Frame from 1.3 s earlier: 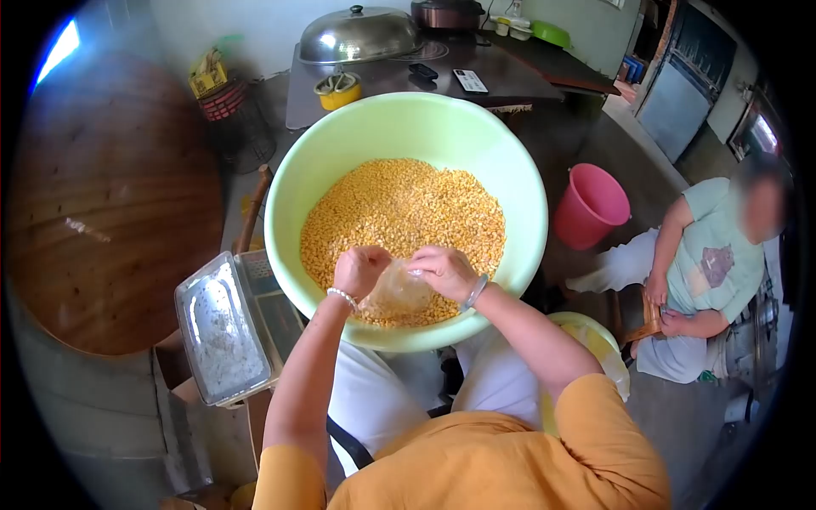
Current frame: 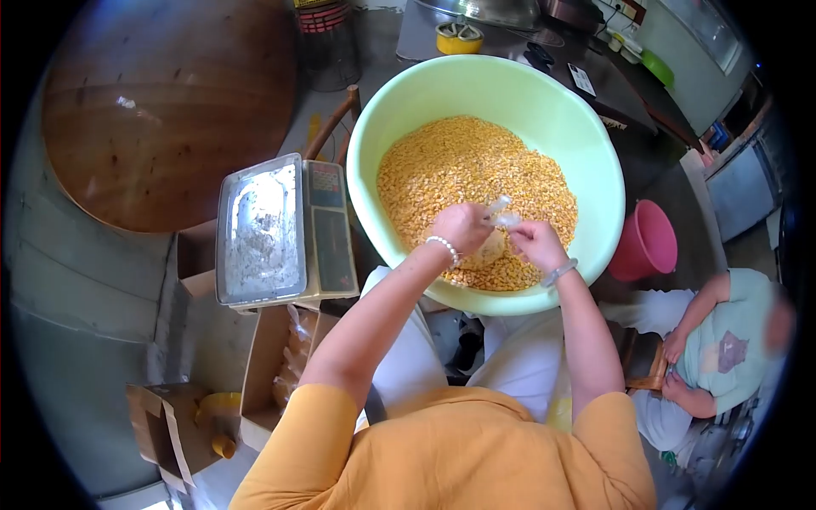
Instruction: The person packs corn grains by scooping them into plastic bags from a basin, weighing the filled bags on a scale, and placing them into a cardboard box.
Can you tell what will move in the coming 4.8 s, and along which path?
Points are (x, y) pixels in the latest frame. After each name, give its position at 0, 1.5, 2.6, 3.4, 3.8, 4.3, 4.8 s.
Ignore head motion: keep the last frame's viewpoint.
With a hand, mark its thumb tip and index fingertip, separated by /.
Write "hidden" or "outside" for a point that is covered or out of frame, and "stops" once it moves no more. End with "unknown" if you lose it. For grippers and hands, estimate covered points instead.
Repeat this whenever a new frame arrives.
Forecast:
clear plastic bag of corn: (482, 245) (429, 220) (255, 368) (299, 347) (293, 355) stops
left hand: (486, 223)/(480, 223) (432, 190)/(429, 192) (239, 358)/(243, 359) (296, 344)/(298, 345) (300, 364)/(296, 359) (327, 386)/(323, 382) (332, 404)/(319, 399)
right hand: (513, 235)/(509, 232) (519, 274)/(518, 275) stops

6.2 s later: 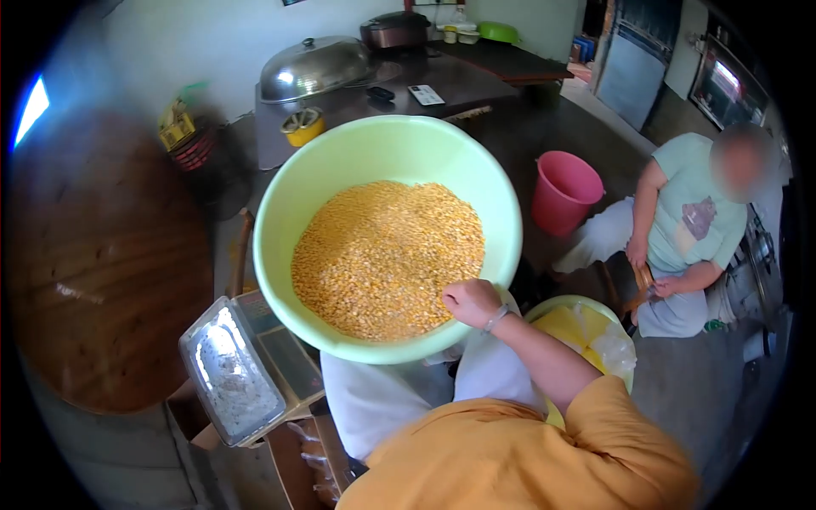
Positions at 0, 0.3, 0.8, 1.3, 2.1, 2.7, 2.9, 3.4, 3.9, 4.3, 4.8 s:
clear plastic bag: hidden hidden (559, 354) (557, 348) (497, 304) (373, 270) (368, 266) (365, 262) (379, 256) (371, 259) (371, 276)
left hand: (345, 463)/(341, 464) (332, 464)/(330, 464) (392, 382)/(397, 380) (394, 381)/(394, 379) (459, 387)/(446, 333) (348, 260)/(354, 255) (345, 259)/(352, 260) (342, 262)/(354, 262) (389, 265)/(365, 243) (334, 271)/(320, 264) (356, 271)/(356, 258)
right hand: (447, 297)/(451, 301) (508, 286)/(502, 293) (571, 354)/(564, 351) (571, 350)/(569, 342) (534, 292)/(529, 286) (388, 231)/(382, 235) (382, 250)/(379, 253) (384, 262)/(370, 251) (390, 246)/(390, 249) (398, 243)/(401, 250) (387, 268)/(388, 268)

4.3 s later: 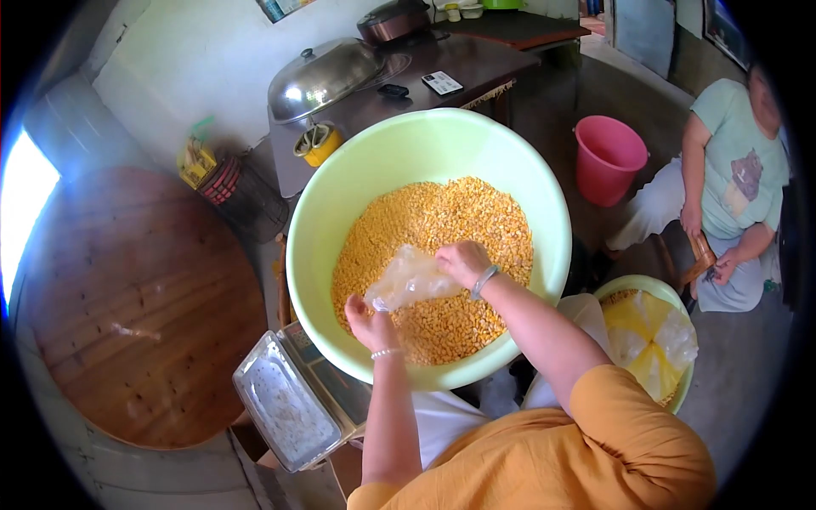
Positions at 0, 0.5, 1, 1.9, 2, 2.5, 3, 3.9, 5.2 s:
clear plastic bag: (411, 279) (412, 299) (405, 306) (415, 312) (414, 315) (405, 304) (405, 290) (419, 298) (413, 311)
left hand: (372, 299)/(357, 293) (395, 296)/(394, 282) (371, 293)/(370, 291) (416, 339)/(417, 321) (412, 351)/(415, 336) (379, 310)/(371, 283) (385, 309)/(368, 300) (399, 307)/(385, 317) (377, 308)/(368, 304)
right hand: (437, 258)/(441, 265) (428, 290)/(429, 289) (428, 300)/(432, 301) (437, 289)/(424, 282) (430, 293)/(419, 291) (438, 308)/(416, 300) (454, 240)/(447, 230) (440, 248)/(442, 260) (416, 282)/(400, 285)

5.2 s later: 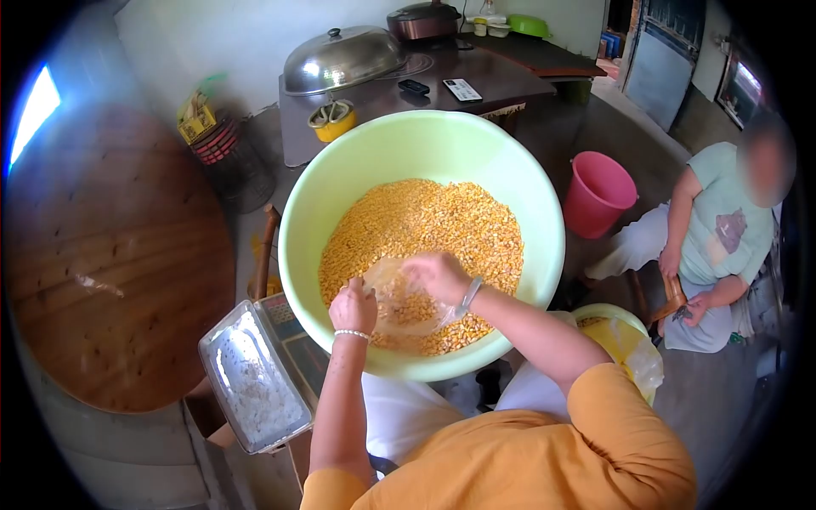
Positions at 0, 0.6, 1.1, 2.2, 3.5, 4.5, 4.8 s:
right hand: (418, 270)/(402, 270) (446, 279)/(452, 282) (451, 246)/(454, 259) (403, 344)/(399, 346) (443, 254)/(449, 263) (414, 258)/(404, 262) (458, 258)/(459, 255)

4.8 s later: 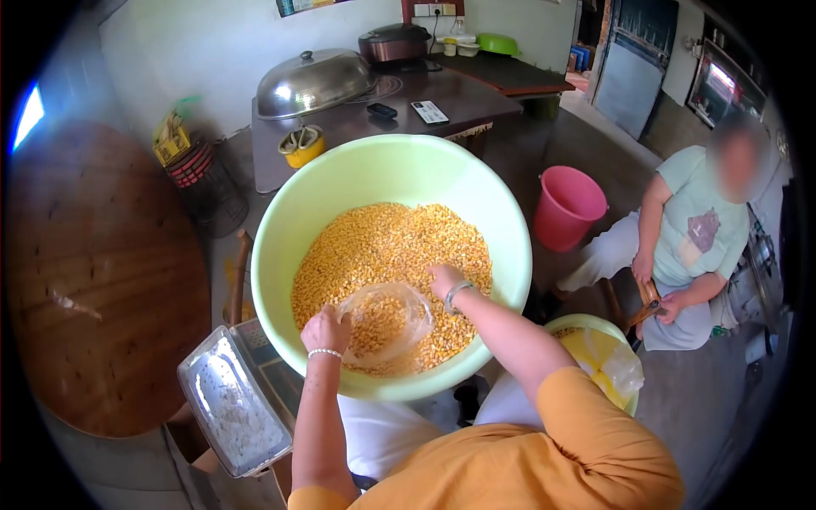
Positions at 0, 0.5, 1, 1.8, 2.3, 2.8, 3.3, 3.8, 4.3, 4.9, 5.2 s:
clear plastic bag: (384, 324) (378, 324) (375, 326) (375, 323) (374, 322) (376, 323) (362, 325) (368, 321) (363, 332) (373, 328) (373, 327)
left hand: (347, 316)/(335, 318) (324, 321)/(318, 317) (325, 323)/(318, 321) (345, 334)/(322, 309) (335, 327)/(321, 317) (334, 331)/(324, 328) (320, 329)/(319, 326) (323, 331)/(318, 321) (334, 326)/(322, 322) (333, 327)/(320, 323) (328, 327)/(322, 320)
right hand: (427, 280)/(428, 276) (409, 306)/(418, 310) (388, 266)/(393, 281) (399, 270)/(393, 275) (406, 308)/(413, 304) (407, 298)/(415, 301) (352, 304)/(361, 315) (348, 319)/(336, 320) (376, 315)/(366, 319) (407, 303)/(411, 305) (406, 305)/(413, 312)

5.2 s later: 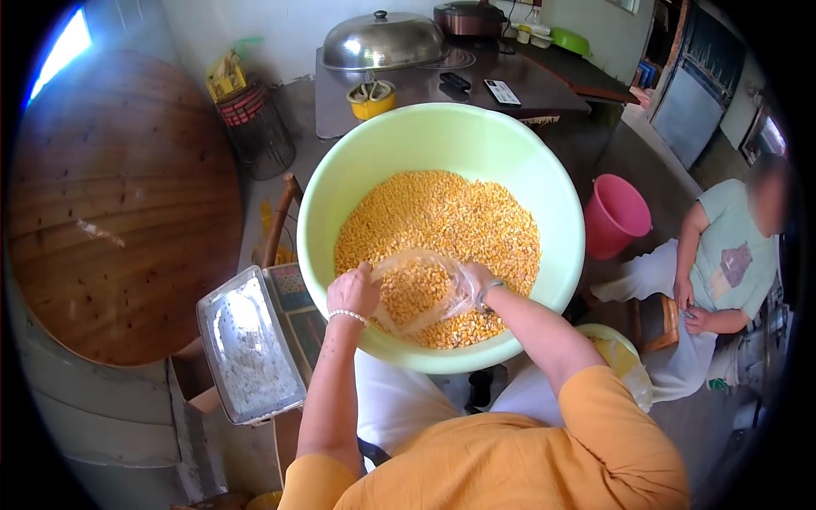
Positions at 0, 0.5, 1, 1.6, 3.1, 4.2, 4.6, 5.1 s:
right hand: (452, 276)/(457, 285) (457, 228)/(461, 241) (381, 267)/(373, 272) (429, 338)/(431, 331) (468, 254)/(473, 266) (436, 295)/(426, 294) (438, 305)/(429, 304) (471, 273)/(481, 272)

